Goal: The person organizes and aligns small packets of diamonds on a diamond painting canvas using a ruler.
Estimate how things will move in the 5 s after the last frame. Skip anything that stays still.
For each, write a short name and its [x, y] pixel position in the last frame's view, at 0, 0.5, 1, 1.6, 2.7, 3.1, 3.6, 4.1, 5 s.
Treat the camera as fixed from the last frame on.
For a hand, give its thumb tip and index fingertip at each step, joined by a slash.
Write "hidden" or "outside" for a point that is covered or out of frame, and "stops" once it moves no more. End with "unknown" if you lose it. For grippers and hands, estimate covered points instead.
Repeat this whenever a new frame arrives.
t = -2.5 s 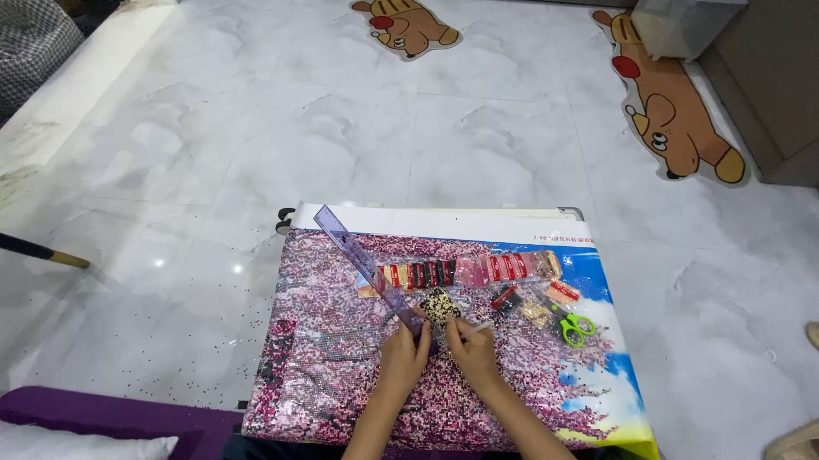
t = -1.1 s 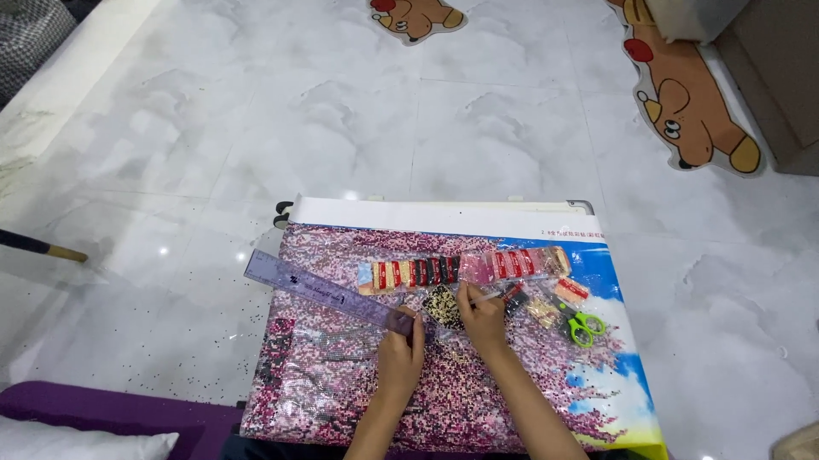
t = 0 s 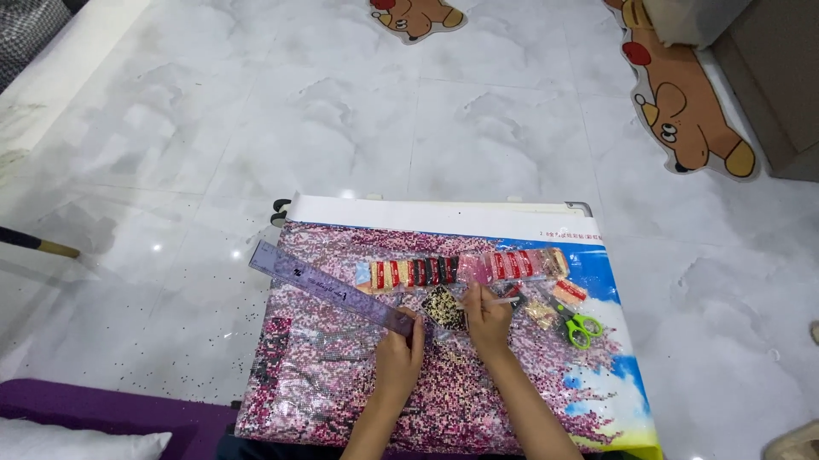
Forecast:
translucent purple ruler: [340, 294] [339, 295] [338, 297] [339, 297] [340, 298] [339, 298] [348, 293] [372, 276] [371, 272]
white diamond painting pen: [496, 302] [483, 300] [489, 297] [485, 298] [484, 297] [495, 297] [491, 303] [473, 328] [474, 331]
right hand: [471, 286]/[460, 301] [458, 286]/[455, 296] [463, 284]/[458, 296] [458, 285]/[455, 299] [454, 286]/[458, 305] [469, 281]/[462, 296] [471, 288]/[462, 312] [451, 319]/[446, 339] [450, 321]/[444, 335]

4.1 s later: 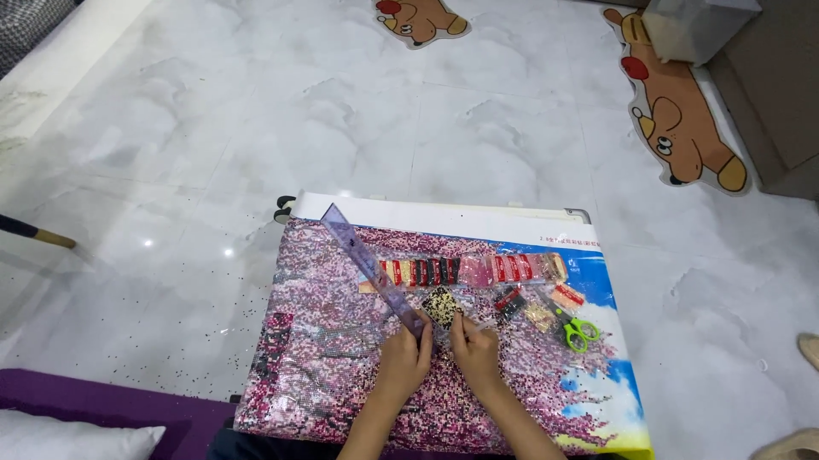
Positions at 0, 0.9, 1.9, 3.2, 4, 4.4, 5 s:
translucent purple ruler: [377, 273] [376, 270] [458, 266] [454, 267] [455, 268] [437, 258] [332, 271]
white diamond painting pen: [475, 328] [475, 331] [507, 329] [489, 299] stops
left hand: [427, 331]/[428, 320] [423, 327]/[426, 323] [448, 342]/[417, 320] [451, 345]/[411, 313] [448, 348]/[410, 313] [420, 319]/[412, 323] [379, 316]/[400, 326]
right hand: [453, 319]/[447, 338] [452, 321]/[446, 335] [506, 307]/[491, 328] [461, 284]/[459, 278] [462, 284]/[454, 295] [473, 281]/[459, 296] [466, 283]/[458, 297]

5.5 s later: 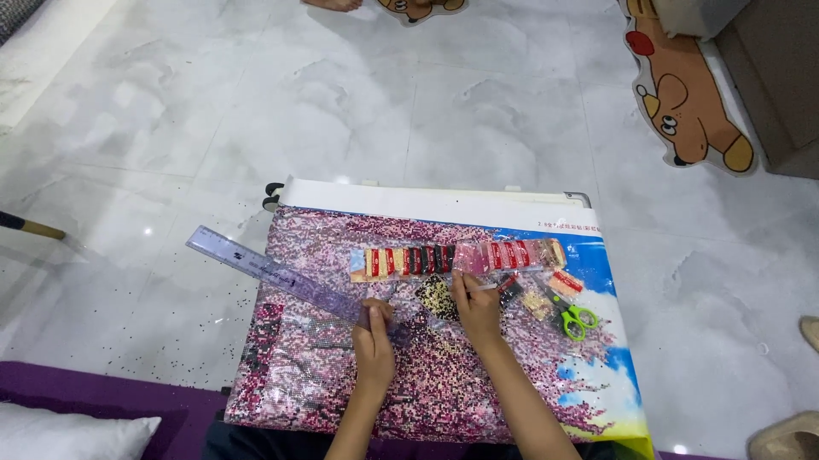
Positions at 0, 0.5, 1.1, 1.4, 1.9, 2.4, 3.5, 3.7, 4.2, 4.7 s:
translucent purple ruler: [297, 285] [292, 298] [286, 306] [293, 301] [296, 302] [331, 286] [333, 284] [331, 291] stops
left hand: [375, 309]/[393, 316] [384, 313]/[395, 309] [383, 311]/[397, 304] [387, 310]/[401, 302] [387, 310]/[400, 302] [411, 314]/[420, 314] [415, 317]/[423, 316] stops
right hand: [453, 277]/[449, 283] [457, 274]/[449, 282] [455, 276]/[450, 285] [454, 278]/[450, 283] [461, 275]/[452, 287] [454, 280]/[450, 279] [498, 263]/[482, 283] [479, 274]/[467, 290] [456, 290]/[453, 301] [453, 295]/[451, 301]

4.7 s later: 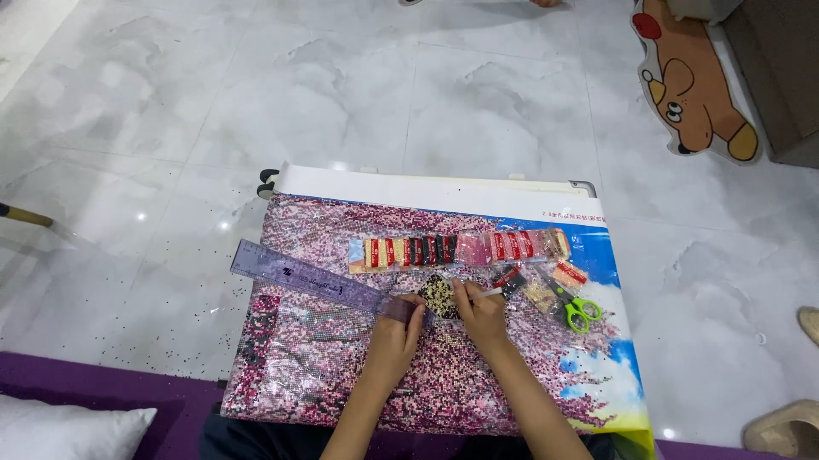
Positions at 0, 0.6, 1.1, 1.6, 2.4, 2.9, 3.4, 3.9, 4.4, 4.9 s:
translucent purple ruler: [330, 286] [336, 287] [361, 279] [367, 276] [366, 271] [366, 270] [370, 263] [373, 263] [375, 261] [343, 258]
white diamond painting pen: [481, 295] [492, 298] [476, 321] [471, 322] [473, 322] [469, 322] [475, 323] [462, 327] [460, 326] [478, 318]
left hand: [419, 310]/[424, 304] [428, 316]/[434, 310] [429, 320]/[433, 317] [429, 321]/[432, 321] [428, 320]/[430, 319] [427, 320]/[429, 320] [425, 321]/[431, 323] [427, 320]/[431, 323] [429, 321]/[432, 325] [414, 308]/[423, 312]
right hand: [454, 286]/[451, 293] [491, 277]/[480, 306] [453, 307]/[448, 316] [447, 312]/[445, 316] [447, 316]/[442, 312] [443, 314]/[439, 313] [446, 310]/[443, 320] [442, 316]/[442, 322] [440, 316]/[439, 322] [462, 301]/[452, 318]

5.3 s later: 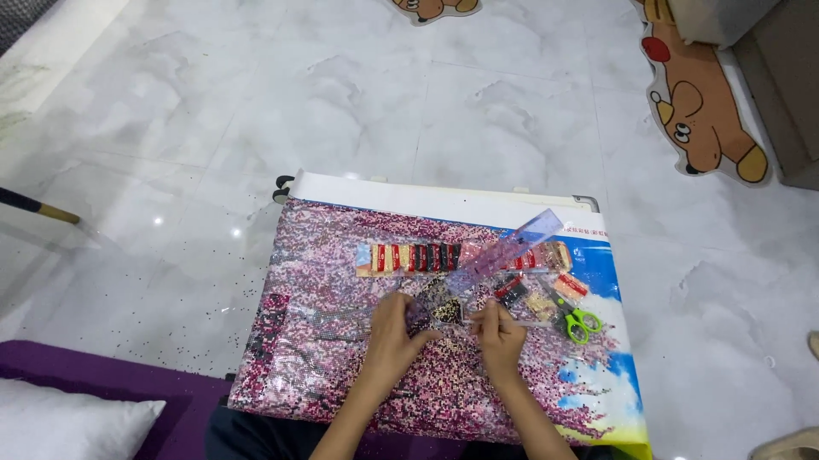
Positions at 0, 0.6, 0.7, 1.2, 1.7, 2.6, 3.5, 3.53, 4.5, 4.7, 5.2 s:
translucent purple ruler: [484, 266] [458, 249] [458, 249] [457, 250] [464, 253] [462, 248] [374, 256] [376, 256] [388, 256] [386, 256] [377, 253]
white diamond painting pen: [499, 322] [506, 310] [502, 303] [492, 290] [490, 291] [500, 289] [480, 328] [480, 328] [468, 334] [474, 329] [481, 326]
left hand: [446, 333]/[417, 309] [445, 335]/[407, 301] [448, 331]/[407, 302] [449, 334]/[407, 301] [446, 332]/[409, 301] [453, 336]/[415, 303] [430, 323]/[437, 319] stops
right hand: [487, 303]/[470, 317] [486, 292]/[475, 309] [478, 288]/[469, 301] [466, 279]/[456, 300] [460, 282]/[453, 296] [486, 276]/[469, 298] [455, 317]/[449, 320] [454, 318]/[450, 322] [447, 325]/[447, 330] [454, 321]/[447, 331] [464, 316]/[456, 332]

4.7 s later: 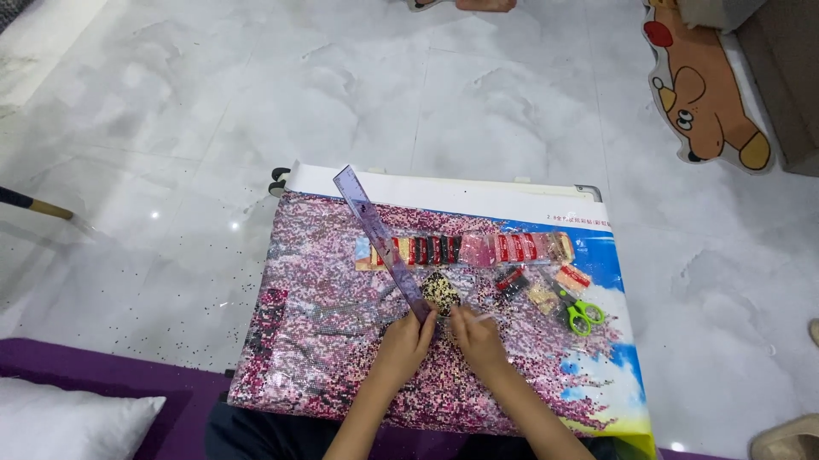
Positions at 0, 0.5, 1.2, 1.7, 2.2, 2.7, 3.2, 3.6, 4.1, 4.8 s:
translucent purple ruler: [385, 248] [376, 245] [378, 245] [380, 245] [380, 244] [379, 245] [374, 244] [371, 245] [361, 256] [376, 250]
white diamond painting pen: [475, 321] [482, 319] [490, 280] [491, 279] [491, 280] [495, 272] [498, 285] [501, 295] [492, 326] [478, 329]
right hand: [454, 313]/[448, 323] [465, 308]/[456, 324] [462, 261]/[453, 284] [459, 264]/[453, 282] [458, 266]/[453, 279] [467, 260]/[458, 285] [497, 263]/[489, 289] [508, 271]/[489, 298] [469, 305]/[460, 317] [454, 310]/[452, 327]

